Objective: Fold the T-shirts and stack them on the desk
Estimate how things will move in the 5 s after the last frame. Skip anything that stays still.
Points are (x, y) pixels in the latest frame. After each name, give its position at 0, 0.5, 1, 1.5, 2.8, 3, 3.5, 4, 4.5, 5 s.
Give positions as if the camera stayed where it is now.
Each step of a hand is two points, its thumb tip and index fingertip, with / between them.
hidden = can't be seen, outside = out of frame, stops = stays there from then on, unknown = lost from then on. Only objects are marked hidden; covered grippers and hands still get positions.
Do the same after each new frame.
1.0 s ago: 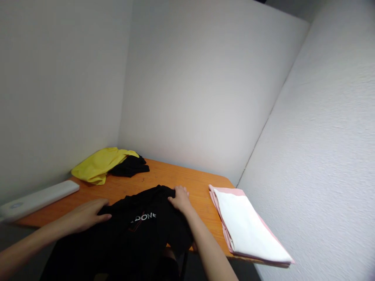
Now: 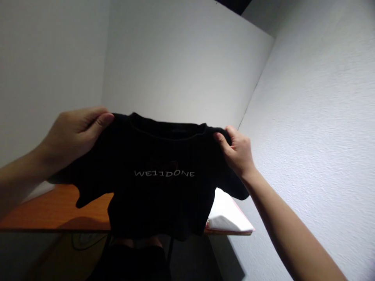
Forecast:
black T-shirt with heart logo: (161, 180) (158, 218) (157, 198) (147, 206) (148, 201) (149, 201) (148, 204) (147, 208) stops
right hand: (212, 138)/(219, 145) (220, 207)/(228, 212) (198, 156)/(204, 163) (161, 191)/(167, 183) (171, 170)/(171, 171) (171, 170)/(172, 171) (170, 170)/(172, 171) (170, 170)/(172, 171) (165, 170)/(169, 166) unknown

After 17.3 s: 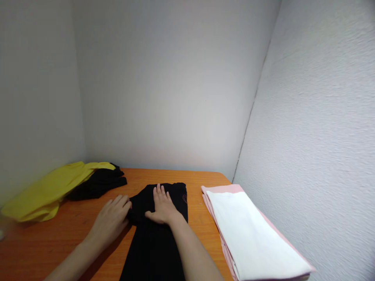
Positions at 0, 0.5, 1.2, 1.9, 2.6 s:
left hand: (124, 215)/(129, 213) (138, 208)/(143, 206) (151, 196)/(152, 193) (157, 198)/(163, 191) (158, 204)/(163, 192)
right hand: (146, 214)/(155, 188) (146, 215)/(156, 189) (154, 227)/(155, 195) (143, 226)/(151, 210) (136, 236)/(144, 230)

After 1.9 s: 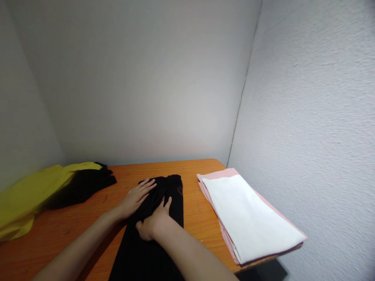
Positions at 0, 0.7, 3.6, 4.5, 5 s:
black T-shirt with heart logo: (149, 230) (144, 230) (144, 230) (143, 242) (151, 246)
left hand: (149, 194)/(156, 185) (151, 199)/(156, 186) (145, 215)/(151, 195) (128, 257)/(144, 225) outside/(132, 277)
right hand: (136, 226)/(144, 207) (125, 241)/(137, 230) unknown

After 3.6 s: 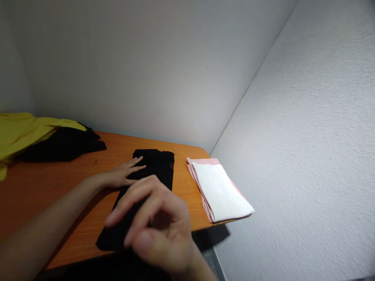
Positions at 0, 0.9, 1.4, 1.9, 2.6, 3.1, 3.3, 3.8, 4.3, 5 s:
black T-shirt with heart logo: (146, 187) (148, 200) (147, 205) (148, 211) (145, 201) (145, 201) (145, 201) (145, 201) (144, 198) (187, 178)
left hand: (138, 182)/(144, 167) (126, 212)/(141, 189) (100, 245)/(127, 227) unknown

